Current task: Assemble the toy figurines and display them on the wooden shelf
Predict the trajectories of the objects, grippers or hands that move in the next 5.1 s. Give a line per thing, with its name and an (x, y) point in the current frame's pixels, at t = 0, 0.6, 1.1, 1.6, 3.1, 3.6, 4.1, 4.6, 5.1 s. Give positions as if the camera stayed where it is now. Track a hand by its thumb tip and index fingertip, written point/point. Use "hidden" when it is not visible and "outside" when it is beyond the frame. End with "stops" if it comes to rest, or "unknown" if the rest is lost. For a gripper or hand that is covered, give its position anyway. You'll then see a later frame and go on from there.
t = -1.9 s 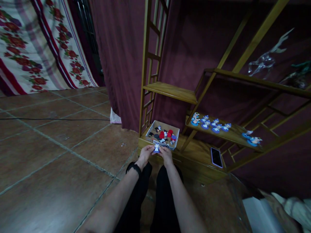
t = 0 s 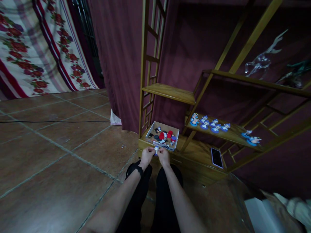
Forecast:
white and purple figurine on a purple base: (156, 150) (156, 152) (156, 151) (159, 151) (170, 154) (185, 152) (231, 131) (228, 130) (226, 130)
left hand: (156, 151)/(155, 150) (157, 151)/(155, 151) (156, 151)/(155, 150) (160, 155)/(158, 151) (169, 159)/(168, 154) (170, 157)/(170, 153) (168, 152)/(168, 150) stops

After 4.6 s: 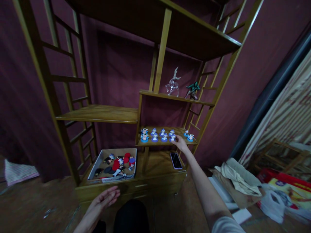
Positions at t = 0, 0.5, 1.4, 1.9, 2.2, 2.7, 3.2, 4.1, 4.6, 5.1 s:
round dark gray base: (108, 170) (108, 170) (108, 170) (108, 170) (108, 170) (108, 170) (108, 170) (97, 173) (95, 171) (94, 170)
left hand: (116, 193)/(119, 188) (115, 192)/(118, 188) (114, 193)/(117, 188) (109, 194)/(113, 189) (106, 197)/(109, 191) (91, 191)/(90, 187) (92, 174)/(91, 170) (95, 170)/(95, 169) (94, 170)/(92, 168) (94, 170)/(92, 166)

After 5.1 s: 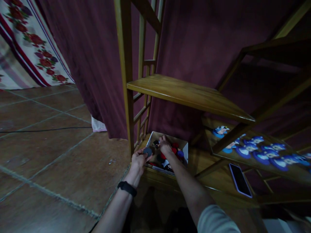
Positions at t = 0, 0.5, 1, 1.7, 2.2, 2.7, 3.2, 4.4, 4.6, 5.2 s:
white and purple figurine: (160, 142) (172, 150) (185, 157) (182, 152) (179, 153) (175, 155) (171, 156) (172, 196) stops
round purple base: (180, 153) hidden hidden hidden (176, 155) (172, 157) (166, 159) (164, 199) stops
round dark gray base: (148, 151) (153, 152) (156, 158) stops
left hand: (149, 154)/(147, 149) (152, 155)/(152, 150) (155, 150)/(153, 145) (155, 151)/(155, 147) (157, 155)/(157, 150) (160, 156)/(160, 152) (167, 161)/(167, 159) (166, 213)/(165, 211) (165, 211)/(164, 209) (165, 206)/(163, 208)
right hand: (161, 144)/(158, 141) (175, 149)/(176, 147) (186, 151)/(184, 151) (180, 157)/(179, 151) (177, 155)/(179, 151) unknown

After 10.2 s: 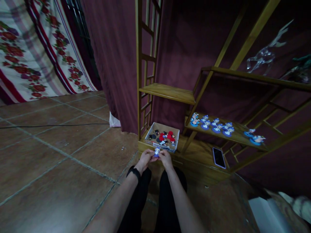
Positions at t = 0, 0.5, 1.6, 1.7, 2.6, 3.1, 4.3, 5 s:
right hand: (159, 153)/(159, 154) (159, 153)/(159, 154) (159, 153)/(157, 153) (159, 153)/(157, 153) (159, 155)/(158, 158) (157, 158)/(157, 159) (157, 156)/(156, 159) (154, 158)/(154, 159)

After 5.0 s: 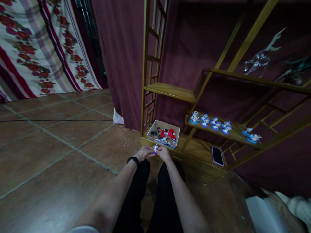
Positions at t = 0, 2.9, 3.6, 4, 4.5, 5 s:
round purple base: (155, 151) (156, 150) (155, 145) (155, 145) (156, 150) (157, 151)
right hand: (155, 151)/(155, 153) (157, 148)/(155, 150) (156, 147)/(157, 145) (156, 148)/(156, 145) (158, 147)/(157, 148) (157, 149)/(158, 151)

